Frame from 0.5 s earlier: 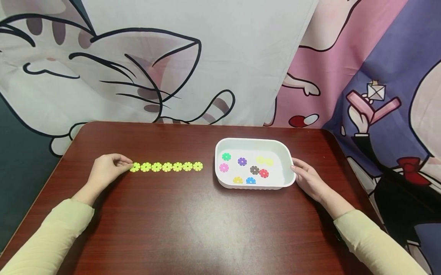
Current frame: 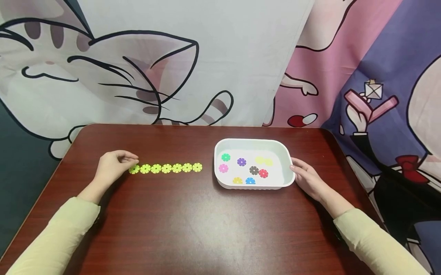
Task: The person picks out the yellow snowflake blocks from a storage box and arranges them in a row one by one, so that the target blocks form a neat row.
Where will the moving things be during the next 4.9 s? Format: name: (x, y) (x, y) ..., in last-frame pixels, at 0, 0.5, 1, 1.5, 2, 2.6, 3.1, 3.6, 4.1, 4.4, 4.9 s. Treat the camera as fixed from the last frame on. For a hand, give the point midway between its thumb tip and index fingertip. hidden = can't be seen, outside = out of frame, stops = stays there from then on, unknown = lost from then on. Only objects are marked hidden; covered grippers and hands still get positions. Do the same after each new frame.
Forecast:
left hand: (135, 160) (161, 150) (192, 142) (218, 142) (237, 144) (253, 150) (260, 159) stops

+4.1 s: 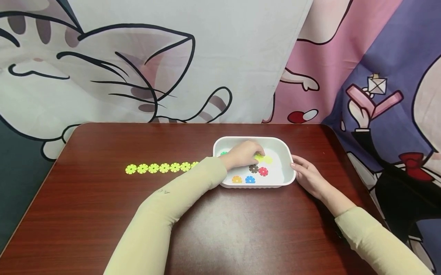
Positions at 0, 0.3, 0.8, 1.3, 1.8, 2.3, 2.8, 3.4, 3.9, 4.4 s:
yellow snowflake block: (259, 158) (259, 159) (258, 159) (256, 155) (254, 151) (243, 145) (230, 145) (203, 151) (176, 158) (150, 163)
left hand: (261, 159) (261, 160) (260, 160) (257, 153) (253, 148) (240, 142) (224, 141) (197, 148) (171, 155) (145, 160)

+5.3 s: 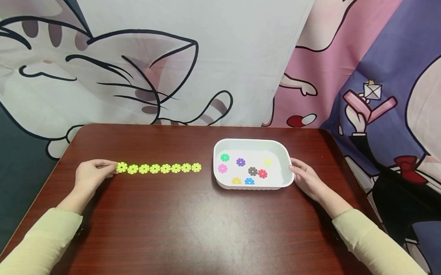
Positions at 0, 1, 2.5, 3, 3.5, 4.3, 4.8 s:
left hand: (114, 165) (113, 166) (167, 138) (196, 138) (220, 139) (250, 148) (261, 151)

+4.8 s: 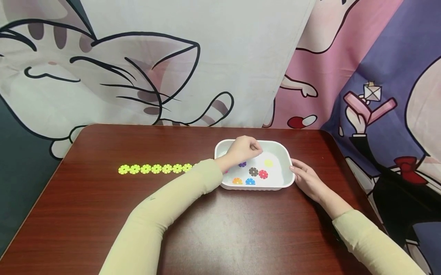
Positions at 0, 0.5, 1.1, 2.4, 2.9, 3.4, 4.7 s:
yellow snowflake block: (269, 163) (269, 163) (269, 163) (269, 163) (270, 164) (272, 165) (276, 154)
left hand: (261, 151) (265, 157) (271, 162) (274, 162) (273, 165) (274, 166) (279, 150)

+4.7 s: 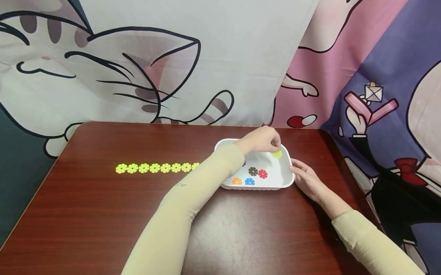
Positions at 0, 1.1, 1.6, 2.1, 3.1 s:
yellow snowflake block: (277, 154) (236, 140) (203, 141) (168, 145) (114, 163)
left hand: (280, 150) (235, 136) (201, 136) (164, 140) (107, 159)

